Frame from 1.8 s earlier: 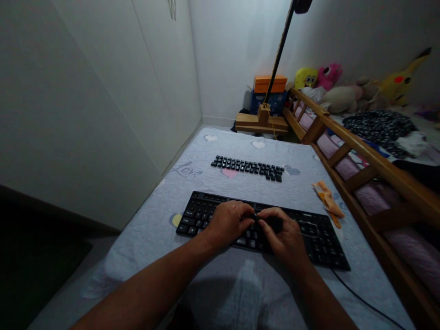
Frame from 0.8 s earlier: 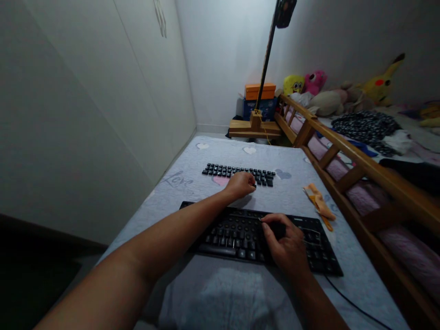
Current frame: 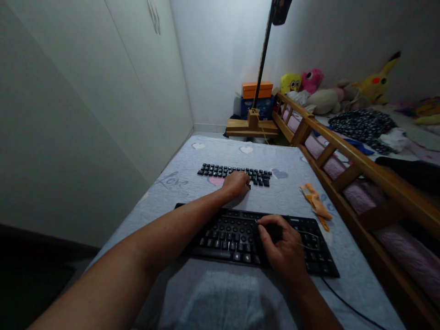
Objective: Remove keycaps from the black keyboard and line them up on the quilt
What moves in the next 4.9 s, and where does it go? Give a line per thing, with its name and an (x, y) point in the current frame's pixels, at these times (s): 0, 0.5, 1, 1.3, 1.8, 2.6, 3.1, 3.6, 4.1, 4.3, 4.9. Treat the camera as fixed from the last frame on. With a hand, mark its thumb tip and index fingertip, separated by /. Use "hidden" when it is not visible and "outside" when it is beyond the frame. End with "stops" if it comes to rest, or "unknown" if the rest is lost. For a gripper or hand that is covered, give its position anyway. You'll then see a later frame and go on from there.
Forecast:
wire keycap puller: (283, 228) (283, 229) (282, 229) (282, 229) (283, 228) (272, 231) (264, 233) stops
left hand: (247, 189)/(248, 186) (249, 184)/(248, 183) (249, 184)/(249, 181) (250, 184)/(249, 181) (244, 182)/(245, 179) (192, 195)/(193, 194) (195, 198)/(196, 198) stops
right hand: (263, 226)/(261, 227) (263, 227)/(261, 227) (263, 227)/(261, 228) (263, 228)/(260, 227) (263, 227)/(261, 227) (251, 236)/(251, 235) (248, 239)/(247, 239) (246, 241)/(244, 240) (248, 240)/(245, 239) stops

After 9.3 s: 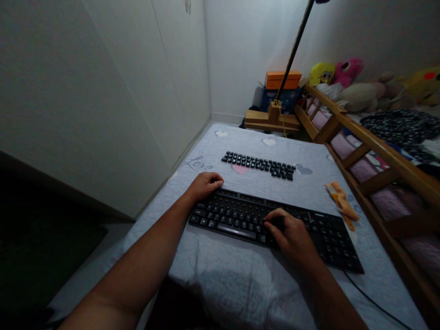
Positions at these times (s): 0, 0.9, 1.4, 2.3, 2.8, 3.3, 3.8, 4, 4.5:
wire keycap puller: (284, 220) (284, 208) (282, 209) (282, 207) (284, 208) (289, 209) (290, 213) stops
left hand: (223, 184)/(223, 185) (222, 183)/(223, 185) (223, 184)/(223, 185) (222, 184)/(223, 185) (222, 184)/(223, 185) (223, 183)/(223, 185) (253, 211)/(258, 205) (261, 218)/(265, 209) (262, 216)/(264, 212)
right hand: (269, 223)/(267, 222) (268, 217)/(269, 217) (268, 218)/(269, 218) (268, 216)/(269, 215) (269, 217)/(270, 216) (272, 213)/(274, 213) stops

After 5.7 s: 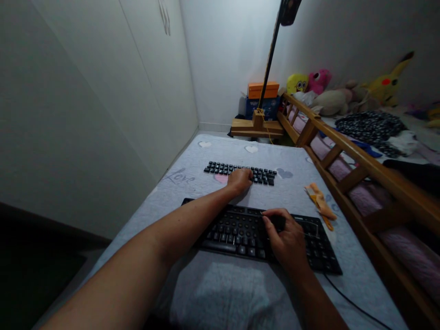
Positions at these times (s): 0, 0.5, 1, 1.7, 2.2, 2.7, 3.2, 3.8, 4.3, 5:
wire keycap puller: (287, 220) (286, 220) (286, 219) (286, 219) (286, 220) (272, 223) (266, 231) (262, 228) (260, 219) (257, 229)
left hand: (249, 182)/(251, 179) (249, 181)/(251, 178) (250, 181)/(251, 177) (249, 181)/(251, 178) (244, 181)/(245, 178) (204, 193)/(205, 192) stops
right hand: (267, 218)/(266, 218) (266, 218)/(265, 218) (267, 217)/(265, 218) (267, 217)/(265, 218) (265, 218)/(265, 218) (252, 228)/(253, 227) (249, 234)/(249, 233) (250, 234)/(247, 233) (247, 224)/(244, 226) (245, 232)/(241, 235)

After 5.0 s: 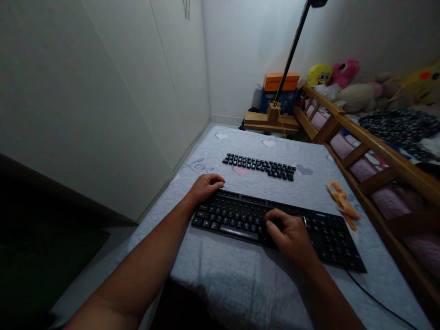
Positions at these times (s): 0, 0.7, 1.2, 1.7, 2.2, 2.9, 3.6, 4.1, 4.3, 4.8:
wire keycap puller: (283, 221) (279, 226) (282, 225) (281, 228) (279, 228) (277, 221) (275, 222) (274, 220) (274, 219) (276, 208)
right hand: (270, 222)/(265, 225) (266, 227)/(263, 228) (270, 224)/(267, 227) (268, 227)/(263, 227) (265, 227)/(261, 228) (263, 221)/(262, 224) (262, 225)/(259, 224) (262, 223)/(260, 221) (262, 222)/(261, 221) (261, 216)/(263, 217)

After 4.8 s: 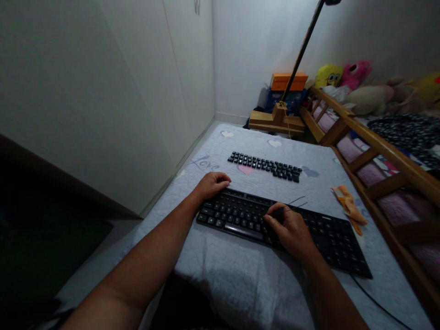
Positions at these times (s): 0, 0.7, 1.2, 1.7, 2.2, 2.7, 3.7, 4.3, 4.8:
wire keycap puller: (282, 208) (278, 204) (287, 208) (287, 215) (288, 216) (301, 213) stops
black keycap: hidden (266, 221) (266, 218) (261, 214) (260, 213) (262, 188) (270, 173) stops
left hand: (229, 184)/(231, 184) (229, 184)/(230, 184) (246, 197)/(249, 193) (257, 218)/(263, 210) (256, 218)/(260, 212) (258, 191)/(262, 188) (266, 174)/(270, 172) stops
right hand: (267, 216)/(269, 217) (267, 212)/(267, 213) (270, 214)/(271, 214) (268, 218)/(265, 214) (269, 217)/(265, 213) (281, 211)/(278, 210) stops

